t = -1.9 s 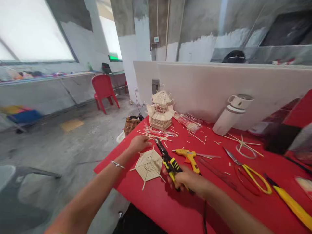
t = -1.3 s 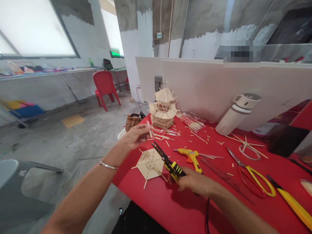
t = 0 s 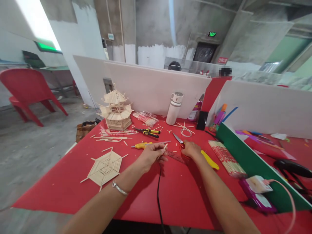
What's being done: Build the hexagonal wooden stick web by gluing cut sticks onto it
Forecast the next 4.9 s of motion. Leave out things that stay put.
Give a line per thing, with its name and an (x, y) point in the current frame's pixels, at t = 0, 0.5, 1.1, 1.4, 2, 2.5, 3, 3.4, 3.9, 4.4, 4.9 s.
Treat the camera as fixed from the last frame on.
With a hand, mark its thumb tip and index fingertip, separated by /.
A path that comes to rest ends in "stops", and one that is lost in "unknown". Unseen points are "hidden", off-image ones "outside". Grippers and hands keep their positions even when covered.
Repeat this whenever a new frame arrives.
short wooden stick: (163, 150) (126, 154) hidden hidden hidden hidden hidden (77, 188) (105, 163) (79, 178) (82, 177)
red and yellow scissors: (183, 144) (167, 143) (72, 181) (77, 179) (91, 176) (77, 197) (74, 204) (142, 146) (175, 141) (179, 147) (179, 147)
yellow hot glue gun: (143, 146) (143, 146) (143, 146) (143, 146) (143, 146) (143, 146) (143, 146) (143, 146) (143, 146) (143, 146) (146, 153)
left hand: (169, 148)/(166, 148) (131, 151)/(132, 149) (59, 176)/(68, 173) (66, 173)/(68, 182) (70, 171)/(74, 178) (52, 197)/(57, 205) (38, 211)/(44, 214) (80, 180)/(80, 181) (109, 162)/(107, 165) (83, 170)/(80, 180) (87, 171)/(84, 176)
right hand: (182, 147)/(185, 144) (165, 147)/(168, 134) (96, 183)/(92, 165) (94, 182)/(93, 166) (93, 185)/(94, 169) (73, 213)/(81, 189) (67, 221)/(75, 194) (138, 150)/(144, 141) (174, 140)/(176, 139) (142, 146)/(147, 143) (152, 155)/(153, 151)

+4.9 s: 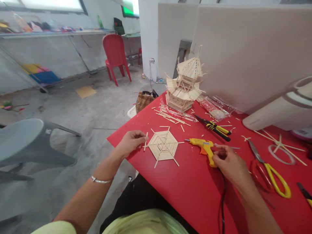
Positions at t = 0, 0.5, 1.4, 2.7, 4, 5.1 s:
yellow hot glue gun: (205, 147) (217, 136) (177, 120) (177, 131) (181, 131) (181, 131)
left hand: (150, 139)/(146, 140) (152, 137)/(146, 141) (153, 138)/(146, 141) (146, 145)/(145, 150) (154, 132)/(152, 135) (156, 131)/(154, 134)
right hand: (214, 154)/(215, 149) (209, 148)/(211, 146) (175, 128)/(178, 128) (174, 138)/(177, 139) (179, 135)/(179, 140) (178, 136)/(179, 140)

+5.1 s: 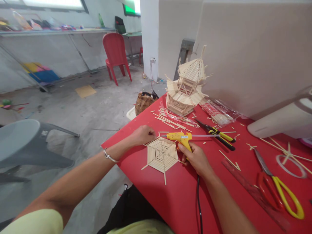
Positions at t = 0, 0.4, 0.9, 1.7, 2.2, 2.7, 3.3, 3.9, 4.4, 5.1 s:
yellow hot glue gun: (181, 138) (181, 138) (181, 138) (181, 139) (181, 138) (180, 138) (180, 138) (180, 138) (181, 138) (207, 160)
left hand: (154, 138)/(153, 141) (152, 138)/(152, 142) (152, 138)/(152, 141) (152, 140)/(153, 143) (150, 141)/(151, 143) (151, 141)/(153, 143) (152, 142)/(157, 142) (153, 142)/(157, 144) (148, 142)/(152, 144) (150, 134)/(151, 136)
right hand: (179, 145)/(180, 148) (179, 145)/(180, 148) (179, 145)/(180, 148) (176, 149)/(180, 148) (175, 150)/(181, 149) (175, 150)/(182, 150) (174, 150)/(180, 148) (175, 150)/(180, 147) (177, 148)/(180, 147) (208, 170)/(209, 170)

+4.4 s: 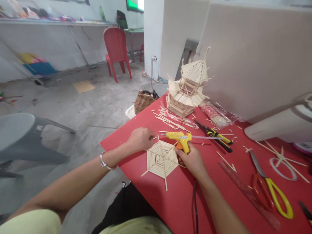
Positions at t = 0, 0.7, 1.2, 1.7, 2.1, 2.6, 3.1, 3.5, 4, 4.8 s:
short wooden stick: (154, 138) (152, 133) (145, 134) stops
red and yellow scissors: (264, 179) (264, 179) (280, 178) (301, 177) (187, 155) (180, 160) (190, 165) (194, 166) stops
yellow hot glue gun: (181, 138) (204, 159) stops
hexagonal wooden stick web: (162, 159) (162, 159) (162, 159) (162, 159) (162, 159) (162, 152) (145, 145) (146, 144) (152, 146) (152, 147)
left hand: (148, 141)/(151, 143) (150, 133)/(151, 135) (139, 156)/(135, 153) (147, 156)/(148, 152) (150, 160)/(151, 156) (156, 162)/(156, 154) (133, 157)/(140, 150) (134, 164)/(140, 155) (137, 167)/(145, 160) (139, 167)/(145, 159)
right hand: (176, 148)/(180, 147) (206, 170)/(206, 171) unknown

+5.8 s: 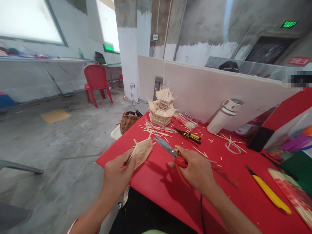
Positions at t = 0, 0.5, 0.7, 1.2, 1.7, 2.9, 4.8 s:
red and yellow scissors: (177, 155) (180, 148) (179, 148) (206, 152) (191, 156) (229, 159) (239, 167)
hexagonal wooden stick web: (141, 153) (141, 156) (141, 156) (148, 162) (158, 165) (170, 153) (127, 166)
yellow utility knife: (269, 192) (269, 192) (269, 192) (269, 192) (269, 192) (269, 192) (172, 166)
left hand: (134, 157)/(138, 150) (133, 154)/(135, 149) (132, 155)/(134, 149) (142, 161)/(144, 154) (155, 157)/(154, 154) (174, 157)/(175, 150) (136, 166)/(129, 161)
right hand: (173, 160)/(176, 146) (172, 153)/(174, 143) (171, 155)/(173, 145) (195, 150)/(197, 144) (178, 164)/(181, 150) (223, 161)/(232, 156) (172, 166)/(165, 165)

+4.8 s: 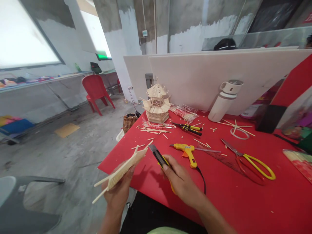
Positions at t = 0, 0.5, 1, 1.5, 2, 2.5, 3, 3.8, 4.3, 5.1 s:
hexagonal wooden stick web: (125, 169) (123, 170) (130, 166) (138, 161) (152, 146) (151, 148) (149, 150) (141, 159) (143, 157) (143, 157)
yellow utility knife: (163, 165) (162, 157) (159, 157) (165, 162) (174, 156) (173, 161) (161, 170) (161, 199) (155, 163) (151, 172)
right hand: (163, 165)/(159, 164) (157, 158)/(155, 151) (154, 159)/(153, 156) (152, 163)/(152, 161) (161, 151)/(161, 152) (160, 155)/(160, 155) (147, 166)/(146, 167) (159, 192)/(152, 174) (161, 170)/(153, 157) (163, 175)/(151, 163)

